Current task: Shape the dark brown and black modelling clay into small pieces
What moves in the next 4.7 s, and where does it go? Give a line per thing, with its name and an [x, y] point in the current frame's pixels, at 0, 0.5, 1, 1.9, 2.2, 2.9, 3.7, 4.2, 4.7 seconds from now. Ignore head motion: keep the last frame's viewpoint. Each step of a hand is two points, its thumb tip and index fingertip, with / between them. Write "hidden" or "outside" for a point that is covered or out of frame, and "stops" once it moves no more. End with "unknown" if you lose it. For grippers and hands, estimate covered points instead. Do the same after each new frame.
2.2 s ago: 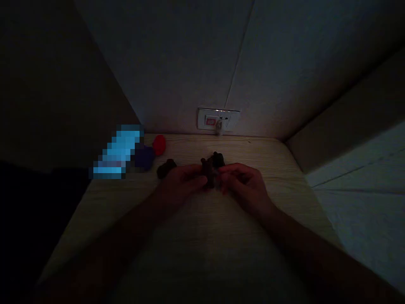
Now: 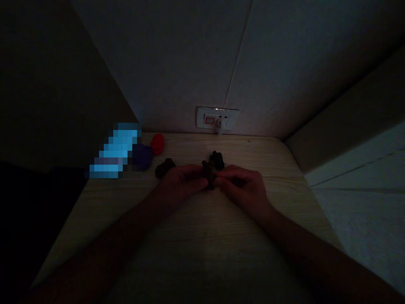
right hand: [215, 182]/[215, 176] [215, 181]/[215, 179] [217, 185]/[215, 177] [217, 186]/[214, 179] [218, 185]/[218, 182] [218, 184]/[218, 181] [218, 184]/[217, 182] [218, 188]/[215, 184] [220, 188]/[214, 186]

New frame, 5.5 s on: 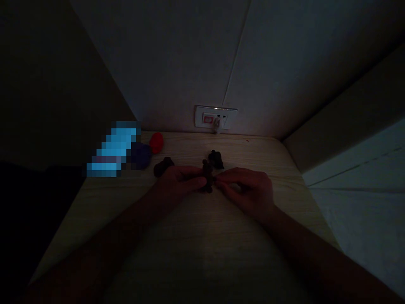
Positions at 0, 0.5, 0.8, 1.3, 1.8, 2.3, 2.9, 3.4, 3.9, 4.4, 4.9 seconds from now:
dark brown clay figure: [208, 176] [208, 177] [208, 176] [208, 177] [209, 177] [212, 177] [214, 180] [214, 181] [218, 175] stops
dark brown clay lump: [163, 166] [163, 166] [163, 166] [163, 166] [163, 166] [163, 166] [163, 164] [171, 164] [201, 177] [201, 181] [202, 182]
left hand: [209, 180]/[212, 177] [209, 182]/[213, 178] [208, 181]/[212, 176] [209, 183]/[212, 176] [209, 185]/[209, 176] [212, 186]/[206, 182] [176, 157]/[176, 154] [180, 168]/[180, 153] [208, 186]/[208, 166] [211, 191]/[210, 172] [213, 193]/[208, 172]
right hand: [218, 184]/[214, 182] [219, 184]/[216, 183] [218, 184]/[216, 180] [218, 184]/[216, 183] [218, 183]/[218, 172] [216, 182]/[218, 165] [217, 183]/[217, 172] [217, 182]/[219, 168] [220, 187]/[214, 174] [220, 191]/[218, 188] [217, 191]/[217, 183]

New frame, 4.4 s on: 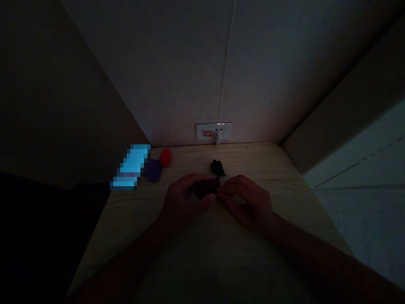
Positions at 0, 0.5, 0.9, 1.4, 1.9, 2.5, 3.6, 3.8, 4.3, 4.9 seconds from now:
dark brown clay lump: [204, 188] [204, 188] [206, 193] [203, 192] [202, 198] [203, 200] [181, 177] [179, 177] [178, 173] [178, 173]
left hand: [214, 196]/[212, 180] [215, 198]/[209, 180] [217, 199]/[215, 184] [210, 196]/[214, 183] [211, 201]/[216, 191] [210, 202]/[216, 195] [188, 174]/[188, 165] [185, 173]/[188, 167] [208, 192]/[213, 189] [218, 196]/[223, 191]
right hand: [220, 196]/[218, 193] [218, 196]/[217, 189] [218, 199]/[218, 193] [217, 201]/[214, 195] [218, 207]/[215, 205] [217, 207]/[214, 209] [232, 166]/[229, 165] [227, 172]/[234, 175] [219, 190]/[220, 184] [218, 202]/[214, 198]

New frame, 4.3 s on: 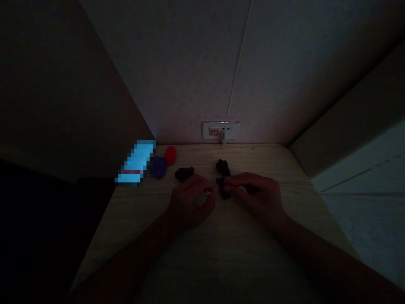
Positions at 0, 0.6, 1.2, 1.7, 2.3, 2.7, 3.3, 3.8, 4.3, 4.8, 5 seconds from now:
dark brown clay figure: [223, 188] [223, 188] [223, 188] [221, 188] [224, 181] stops
left hand: [214, 192]/[219, 189] [224, 196]/[229, 191] [206, 172]/[210, 177] [209, 177]/[208, 174] [213, 182]/[214, 187] [211, 181]/[213, 176] [210, 181]/[213, 186] [210, 180]/[213, 178] [210, 180]/[212, 184] [210, 180]/[212, 174] [211, 180]/[212, 176]
right hand: [225, 190]/[226, 184] [224, 202]/[221, 198] [229, 177]/[233, 187] [225, 192]/[227, 193] [223, 186]/[228, 181] [222, 186]/[225, 177] [220, 190]/[227, 182] [220, 192]/[225, 180] [222, 186]/[223, 178] stops

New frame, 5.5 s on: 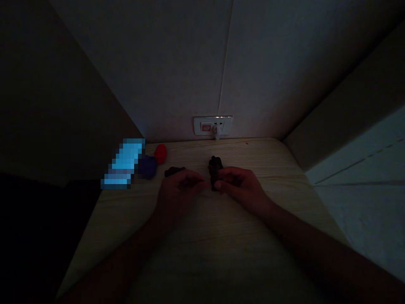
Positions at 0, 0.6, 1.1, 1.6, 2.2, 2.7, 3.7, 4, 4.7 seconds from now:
right hand: [213, 187]/[216, 177] [213, 186]/[215, 176] [213, 190]/[215, 179] [214, 189]/[217, 179] [213, 188]/[216, 178] [218, 183]/[212, 176] [217, 184]/[214, 177] [223, 182]/[215, 175] [215, 182]/[214, 177]

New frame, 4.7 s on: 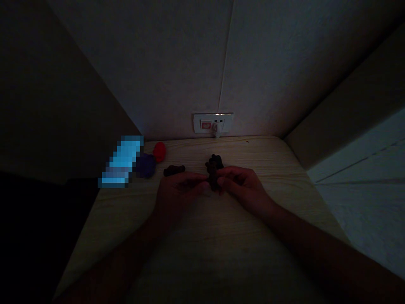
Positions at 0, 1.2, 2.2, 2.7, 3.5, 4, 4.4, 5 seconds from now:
left hand: [207, 183]/[207, 179] [203, 180]/[204, 179] [206, 183]/[200, 181] [200, 173]/[203, 179] [203, 179]/[198, 182] [199, 172]/[204, 171] [203, 180]/[202, 179] [207, 180]/[206, 178]

